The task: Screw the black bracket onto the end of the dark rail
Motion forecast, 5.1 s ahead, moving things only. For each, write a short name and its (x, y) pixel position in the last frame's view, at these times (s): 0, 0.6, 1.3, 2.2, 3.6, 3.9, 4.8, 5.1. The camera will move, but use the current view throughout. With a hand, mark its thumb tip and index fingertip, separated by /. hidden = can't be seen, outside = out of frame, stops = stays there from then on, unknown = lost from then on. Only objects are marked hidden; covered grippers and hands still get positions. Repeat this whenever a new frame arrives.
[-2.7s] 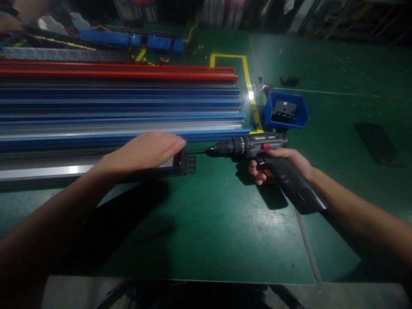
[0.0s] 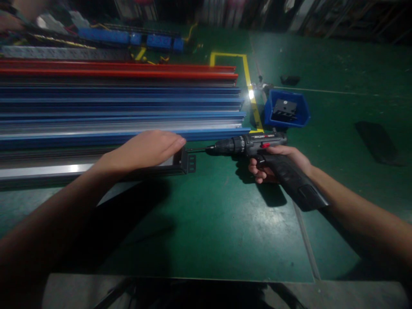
right hand: (269, 148)/(254, 161) (268, 148)/(254, 162) (267, 148)/(254, 160) (268, 148)/(253, 161) (268, 149)/(254, 160) (269, 151)/(253, 161) (272, 164)/(255, 166) (270, 163)/(257, 166)

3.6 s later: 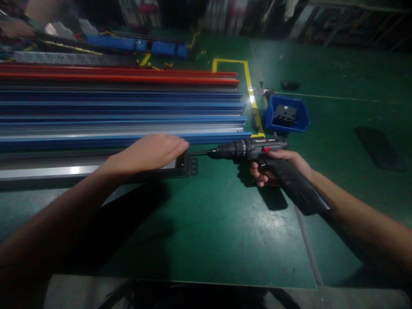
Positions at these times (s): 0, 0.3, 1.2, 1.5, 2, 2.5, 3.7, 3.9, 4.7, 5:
right hand: (269, 153)/(255, 164) (270, 155)/(254, 165) (273, 168)/(257, 170) (271, 167)/(258, 170) (272, 169)/(260, 172) (272, 171)/(260, 174) (271, 167)/(256, 172) stops

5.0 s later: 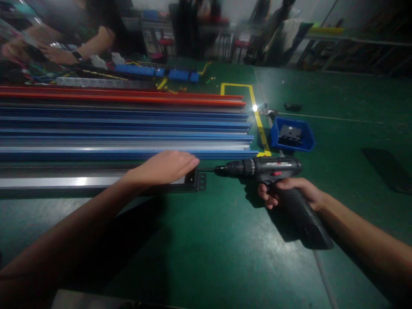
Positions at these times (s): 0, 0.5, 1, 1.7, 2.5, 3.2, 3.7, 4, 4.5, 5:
right hand: (279, 186)/(264, 189) (279, 186)/(264, 189) (280, 189)/(266, 193) (280, 190)/(268, 194) (279, 187)/(265, 191) (279, 185)/(264, 189) (278, 182)/(264, 188) (278, 179)/(264, 187) stops

